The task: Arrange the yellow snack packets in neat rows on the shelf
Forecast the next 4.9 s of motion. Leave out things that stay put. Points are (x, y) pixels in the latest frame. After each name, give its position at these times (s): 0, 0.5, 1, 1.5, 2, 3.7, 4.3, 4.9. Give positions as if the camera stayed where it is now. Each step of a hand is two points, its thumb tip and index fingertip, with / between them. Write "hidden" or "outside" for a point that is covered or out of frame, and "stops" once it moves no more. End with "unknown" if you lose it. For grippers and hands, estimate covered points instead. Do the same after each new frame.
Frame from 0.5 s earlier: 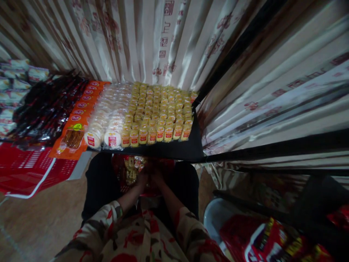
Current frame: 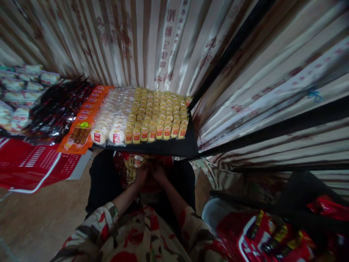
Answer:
yellow snack packet with red label: hidden (157, 165) (165, 160) (168, 152) (187, 112) (191, 106) hidden hidden
left hand: (147, 169)/(150, 166) (154, 166)/(153, 161) (159, 165)/(157, 164) (170, 148)/(168, 145) (186, 107)/(185, 104) (193, 104)/(193, 101) (203, 106)/(202, 103) unknown
right hand: (151, 170)/(148, 166) (162, 164)/(162, 159) (167, 162)/(167, 156) (173, 153)/(173, 143) (187, 126)/(193, 121) (185, 128)/(191, 122) stops

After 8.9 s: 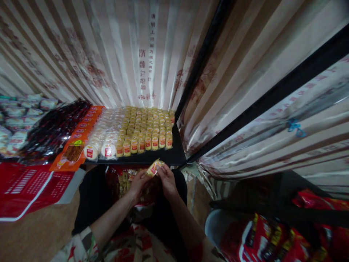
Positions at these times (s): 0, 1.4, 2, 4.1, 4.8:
yellow snack packet with red label: (154, 167) (180, 116) hidden (173, 120) (173, 120)
left hand: (153, 174)/(152, 171) (179, 116)/(180, 111) (174, 117)/(174, 116) (133, 187)/(134, 186) (133, 180)/(134, 174)
right hand: (157, 166)/(156, 165) (183, 124)/(181, 121) (179, 122)/(173, 123) unknown

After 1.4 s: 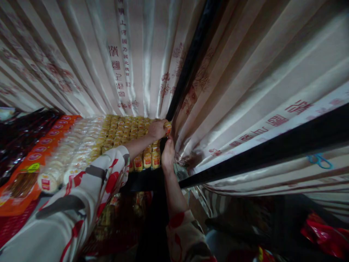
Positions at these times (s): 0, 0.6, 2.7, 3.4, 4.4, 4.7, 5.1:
yellow snack packet with red label: (167, 128) hidden (160, 132) (160, 132) (160, 132) (160, 132) hidden
yellow snack packet with red label: hidden hidden hidden (113, 205) (130, 195) (144, 161) (166, 130)
left hand: (166, 128)/(168, 123) (162, 129)/(161, 127) (111, 219)/(113, 216) (108, 213)/(111, 202) (128, 199)/(130, 188) (142, 165)/(141, 160) (164, 131)/(163, 130)
right hand: (171, 140)/(169, 135) (167, 135)/(161, 135) unknown

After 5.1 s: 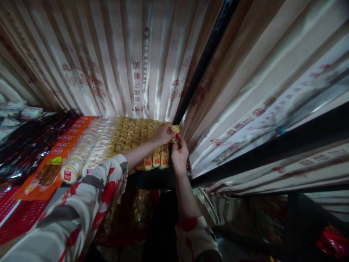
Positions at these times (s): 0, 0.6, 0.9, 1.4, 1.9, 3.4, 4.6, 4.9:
yellow snack packet with red label: (175, 132) (174, 134) (173, 135) (172, 136) stops
yellow snack packet with red label: hidden hidden hidden hidden hidden hidden (131, 204) (142, 193)
left hand: (174, 133)/(173, 132) (173, 137)/(176, 134) (171, 135)/(172, 135) (173, 135)/(175, 132) (169, 161)/(176, 158) (124, 206)/(127, 203) (134, 206)/(133, 200) (140, 196)/(141, 183)
right hand: (175, 142)/(178, 133) (173, 143)/(174, 138) (172, 142)/(172, 140) (174, 142)/(170, 141) (175, 142)/(170, 143) (124, 209)/(121, 202) (135, 209)/(134, 203) (145, 199)/(144, 188)

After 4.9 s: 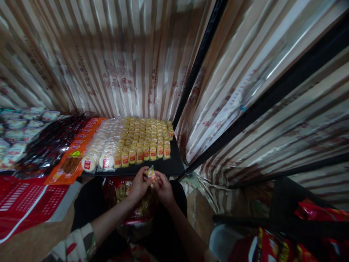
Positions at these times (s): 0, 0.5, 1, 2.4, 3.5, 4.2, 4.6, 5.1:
yellow snack packet with red label: (151, 175) (169, 150) (181, 132) hidden (171, 136) stops
left hand: (149, 179)/(149, 169) (167, 153)/(169, 147) (180, 134)/(182, 130) (172, 132)/(173, 134) (156, 180)/(162, 180) (125, 210)/(127, 210) (128, 206)/(129, 201) (134, 192)/(132, 188)
right hand: (154, 180)/(152, 172) (172, 155)/(173, 149) (180, 144)/(184, 135) (173, 142)/(172, 139) (172, 160)/(169, 155) (126, 208)/(126, 207) (131, 198)/(131, 202) (138, 195)/(137, 193)

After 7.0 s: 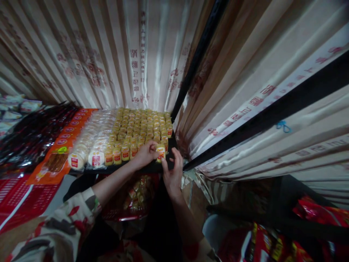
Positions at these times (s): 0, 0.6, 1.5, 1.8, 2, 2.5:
yellow snack packet with red label: (161, 153) (177, 128) hidden hidden hidden hidden
left hand: (160, 155)/(159, 148) (175, 130)/(179, 123) (173, 130)/(176, 130) unknown
right hand: (164, 159)/(170, 149) (175, 144)/(175, 137) (171, 140)/(170, 135) (172, 140)/(170, 135) stops

